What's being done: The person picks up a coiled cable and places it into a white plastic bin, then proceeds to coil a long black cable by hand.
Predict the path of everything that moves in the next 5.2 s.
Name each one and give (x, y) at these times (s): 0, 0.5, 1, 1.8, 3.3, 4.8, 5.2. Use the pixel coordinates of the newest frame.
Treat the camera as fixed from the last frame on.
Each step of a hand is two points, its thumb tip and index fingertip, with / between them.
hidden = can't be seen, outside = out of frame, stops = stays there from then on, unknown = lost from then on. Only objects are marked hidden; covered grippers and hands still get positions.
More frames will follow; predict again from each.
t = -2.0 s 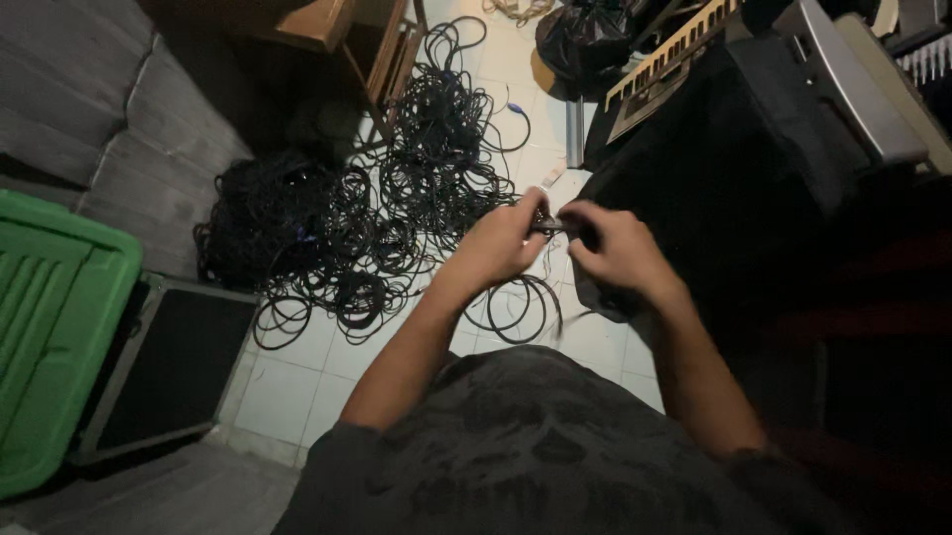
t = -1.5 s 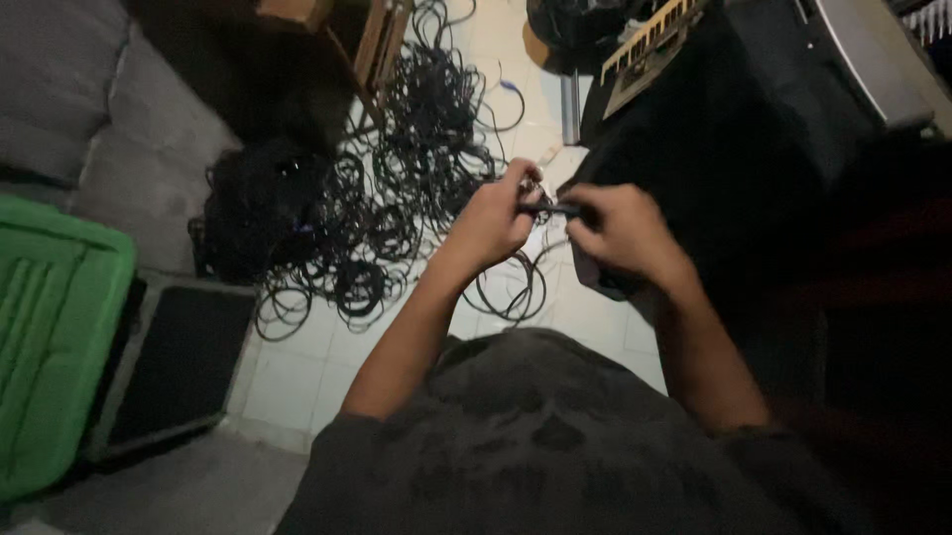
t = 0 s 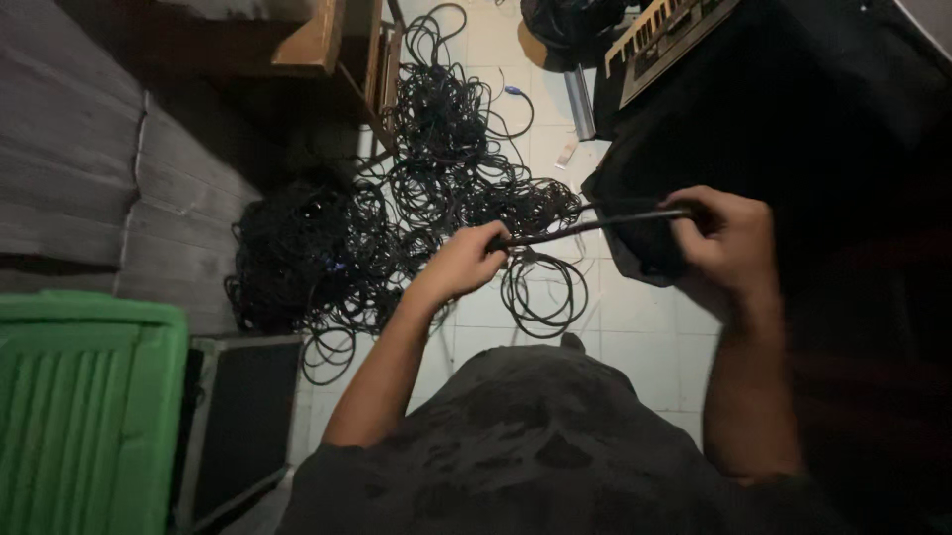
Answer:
long black cable: (565, 232) (554, 243) (602, 255) (672, 338) (687, 336) (612, 355) (605, 304)
left hand: (504, 254)/(508, 243) (488, 245)/(501, 231) (533, 257)/(539, 240) (646, 339)/(648, 317) (669, 353)/(666, 339) (535, 330)/(541, 323) (552, 314)/(549, 304)
right hand: (670, 224)/(658, 202) (664, 261)/(662, 239) (711, 271)/(699, 252) (698, 355)/(680, 334) (717, 348)/(700, 330) (698, 354)/(691, 341) unknown

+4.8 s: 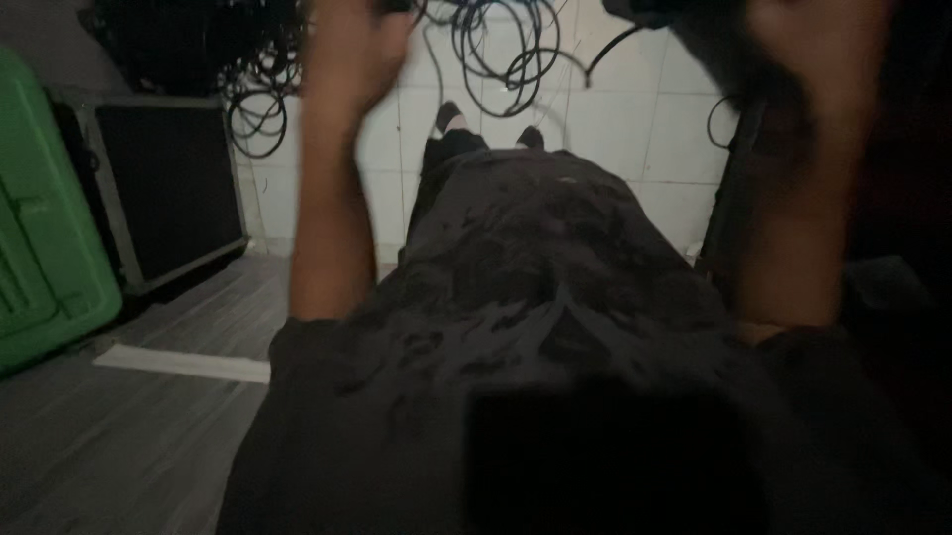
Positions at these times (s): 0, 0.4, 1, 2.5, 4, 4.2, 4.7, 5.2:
long black cable: (506, 52) outside (601, 10) outside (581, 13) (594, 27) (609, 36) (600, 67)
left hand: (403, 18)/(410, 4) (439, 3)/outside (550, 42)/outside (520, 21)/outside outside outside (558, 51)/(557, 21) (546, 71)/(555, 46)

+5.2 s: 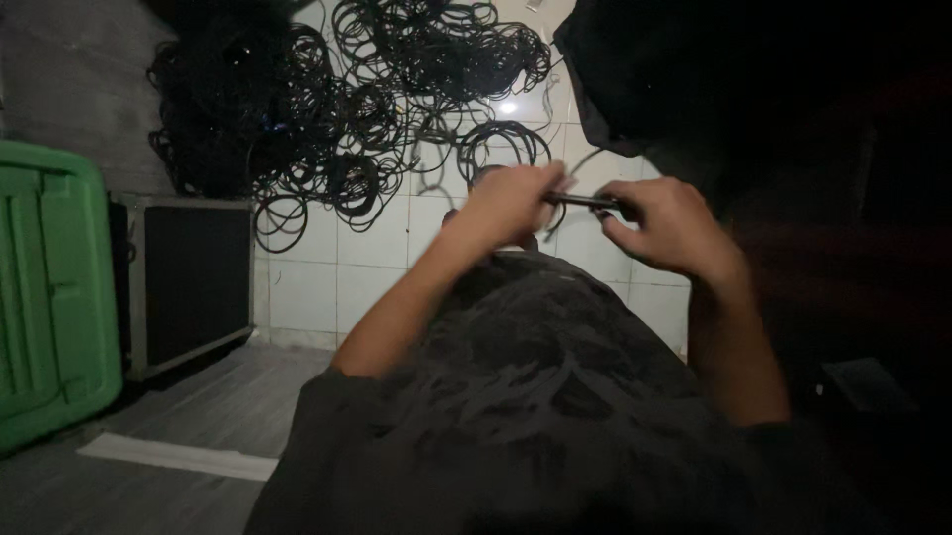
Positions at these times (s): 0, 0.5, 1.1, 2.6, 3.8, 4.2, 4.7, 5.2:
long black cable: (577, 199) (568, 192) (550, 158) (554, 153) (503, 132) (450, 138) (497, 151) (516, 164)
left hand: (534, 200)/(541, 182) (529, 200)/(535, 177) (518, 195)/(530, 182) (504, 153)/(503, 136) (397, 104)/(400, 93) (386, 125)/(385, 119) (422, 67)/(437, 53) (475, 72)/(482, 56)
right hand: (624, 221)/(621, 191) (615, 206)/(604, 181) (596, 198)/(606, 159) (613, 194)/(607, 173) (588, 196)/(601, 177) (487, 173)/(493, 163) (555, 125)/(558, 102) (579, 134)/(581, 111)

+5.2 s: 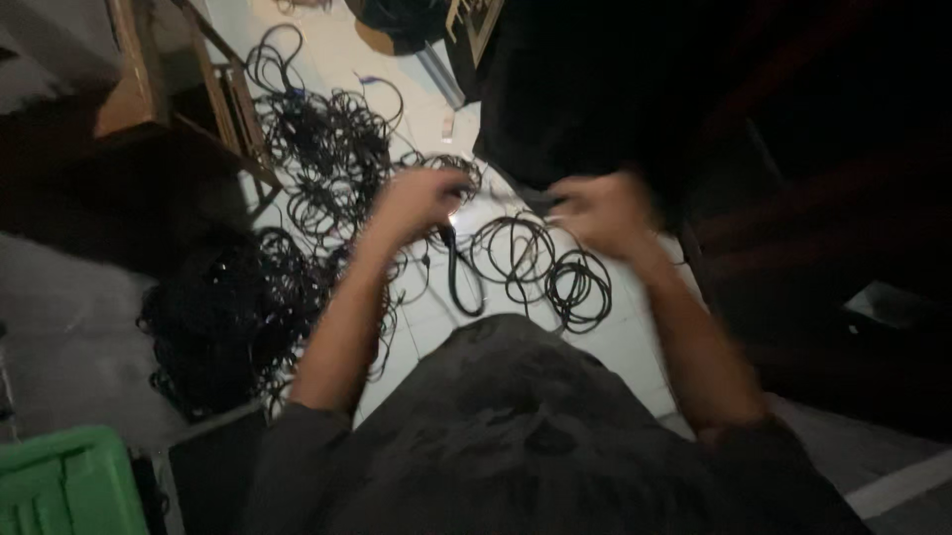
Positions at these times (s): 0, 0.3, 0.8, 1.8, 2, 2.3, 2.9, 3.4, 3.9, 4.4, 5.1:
long black cable: (521, 250) (558, 193) (558, 234) (544, 230) (540, 240) (542, 209) (501, 194) (555, 274) (571, 282) (556, 258) (565, 251)
left hand: (458, 199)/(457, 187) (491, 200)/(489, 195) (489, 235)/(486, 228) (531, 234)/(528, 234) (521, 231)/(524, 233) (479, 215)/(463, 228) (505, 212)/(495, 229) (503, 250)/(505, 246) (557, 282)/(551, 290) (526, 235)/(510, 259) (512, 258)/(509, 250)
right hand: (561, 208)/(552, 192) (637, 219)/(628, 196) (678, 230)/(660, 215) (570, 243)/(558, 232) (566, 236)/(565, 230) (626, 205)/(625, 204) (518, 218)/(509, 214) (594, 239)/(573, 218) (580, 263)/(579, 261) (599, 267)/(584, 246) (635, 250)/(622, 237)

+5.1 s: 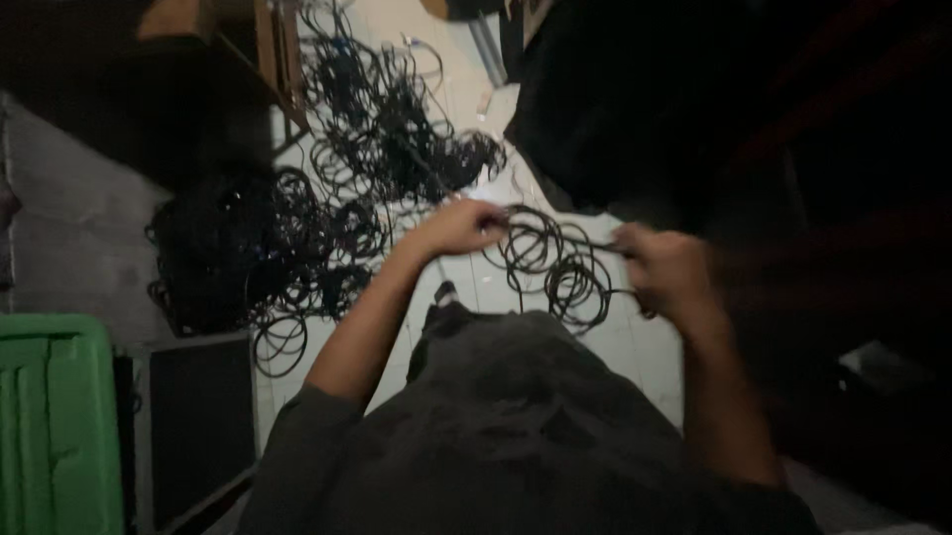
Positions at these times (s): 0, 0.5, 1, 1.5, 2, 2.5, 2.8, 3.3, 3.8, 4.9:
long black cable: (558, 242) (498, 203) (473, 208) (460, 203) (454, 204) (482, 195) (473, 202) (464, 216) (470, 206) (478, 193)
left hand: (505, 238)/(504, 231) (442, 190)/(444, 185) (462, 197)/(452, 196) (424, 191)/(429, 183) (430, 207)/(435, 201) (449, 186)/(453, 182) (365, 122)/(383, 111) (439, 208)/(444, 202) (429, 202)/(431, 194) (408, 192)/(413, 190)
right hand: (626, 255)/(616, 240) (546, 220)/(553, 212) (485, 230)/(485, 210) (488, 215)/(488, 207) (477, 224)/(473, 203) (516, 227)/(510, 211) (584, 215)/(584, 193) (500, 226)/(498, 204) (512, 231)/(514, 219) (544, 218)/(543, 204)

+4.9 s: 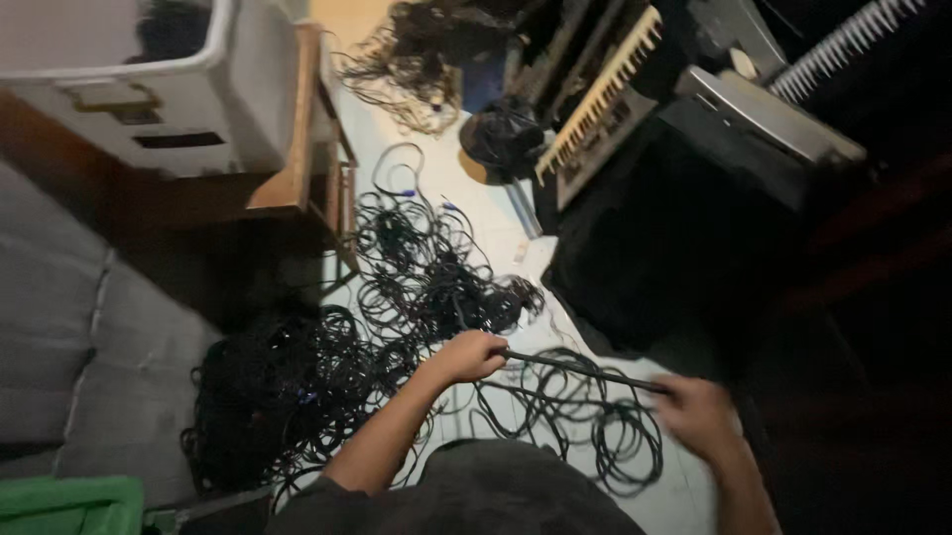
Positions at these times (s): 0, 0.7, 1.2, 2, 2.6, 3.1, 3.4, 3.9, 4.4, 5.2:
long black cable: (577, 370) (611, 366) (579, 349) (547, 339) (581, 370) (604, 323) (593, 370) (585, 365) (591, 353) (587, 344)
left hand: (506, 366)/(506, 362) (499, 339)/(499, 331) (454, 316)/(454, 301) (446, 312)/(453, 306) (506, 337)/(506, 332) (501, 338)/(512, 328) (512, 343)/(509, 341) (550, 361)/(552, 355) (561, 356)/(563, 345) (500, 329)/(502, 326)
right hand: (651, 400)/(644, 384) (728, 397)/(735, 379) (698, 398)/(702, 388) (616, 392)/(633, 374) (644, 401)/(645, 386) (692, 394)/(698, 376) (671, 405)/(670, 402) (611, 397)/(612, 391) (618, 380)/(615, 346) (669, 372)/(672, 356)

